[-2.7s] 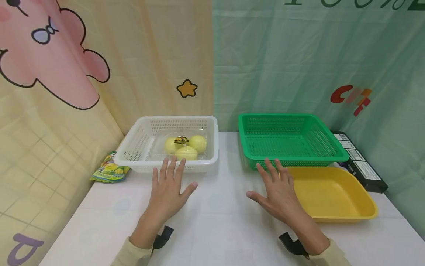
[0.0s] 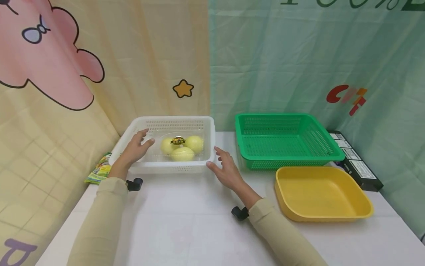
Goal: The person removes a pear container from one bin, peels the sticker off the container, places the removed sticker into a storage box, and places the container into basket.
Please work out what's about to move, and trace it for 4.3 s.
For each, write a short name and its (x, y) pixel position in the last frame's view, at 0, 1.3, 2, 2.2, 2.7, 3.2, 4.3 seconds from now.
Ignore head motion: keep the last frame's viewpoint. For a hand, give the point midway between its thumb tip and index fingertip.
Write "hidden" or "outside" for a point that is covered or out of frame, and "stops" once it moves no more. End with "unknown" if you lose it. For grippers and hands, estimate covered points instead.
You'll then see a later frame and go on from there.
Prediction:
clear plastic container of pears: (178, 147) (178, 147) (179, 146) (178, 146) (179, 144) (178, 141) (173, 139)
black and gold sticker: (177, 140) (177, 140) (179, 139) (179, 138) (181, 136) (181, 133) (172, 129)
left hand: (148, 134) (153, 138) (154, 137) (153, 133) (154, 129) (152, 125) (133, 126)

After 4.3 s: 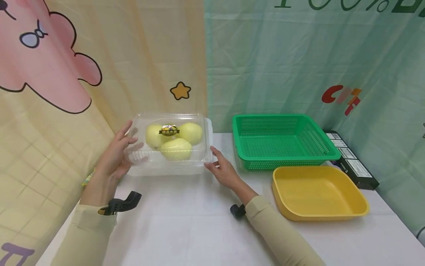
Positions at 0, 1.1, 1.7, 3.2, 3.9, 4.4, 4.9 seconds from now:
clear plastic container of pears: (169, 139) (190, 200) (196, 222) (214, 223) stops
black and gold sticker: (169, 130) (190, 190) (196, 211) (214, 214) stops
left hand: (131, 127) (148, 187) (156, 208) (177, 214) (179, 213) stops
right hand: (206, 155) (208, 154) (207, 155) (209, 155) (217, 164) (217, 193) (215, 208)

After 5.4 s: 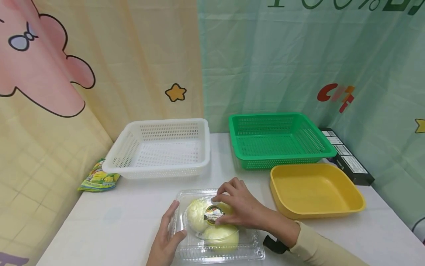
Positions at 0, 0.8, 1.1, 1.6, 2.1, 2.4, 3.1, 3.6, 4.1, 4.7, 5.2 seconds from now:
black and gold sticker: (214, 215) (214, 215) (214, 215) (214, 214) (223, 203) (249, 182) (304, 178) (306, 187) (304, 190) stops
right hand: (212, 215) (212, 221) (211, 219) (215, 217) (223, 204) (250, 185) (305, 180) (307, 190) (305, 194) (307, 188) (310, 181)

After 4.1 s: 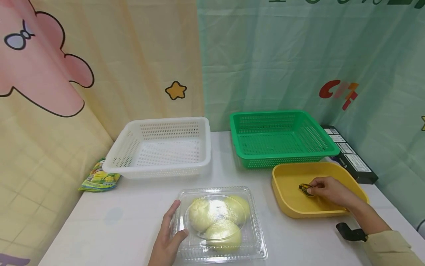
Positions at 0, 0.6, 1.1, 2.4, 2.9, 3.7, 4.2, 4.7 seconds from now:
right hand: (308, 193) (309, 187) (312, 181) (287, 190) (316, 157) (329, 139) (330, 144) (329, 144)

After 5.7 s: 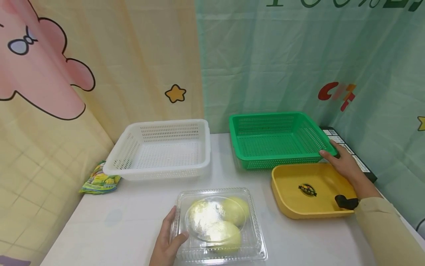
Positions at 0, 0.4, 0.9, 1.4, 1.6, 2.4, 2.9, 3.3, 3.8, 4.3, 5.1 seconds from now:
clear plastic container of pears: (217, 225) (218, 224) (218, 224) (215, 206) (219, 189) (250, 141) (263, 129) (271, 126) (276, 132) (276, 136) (274, 140)
left hand: (181, 219) (181, 216) (180, 216) (174, 198) (175, 183) (209, 137) (227, 122) (239, 118) (246, 118) (249, 123) (250, 127)

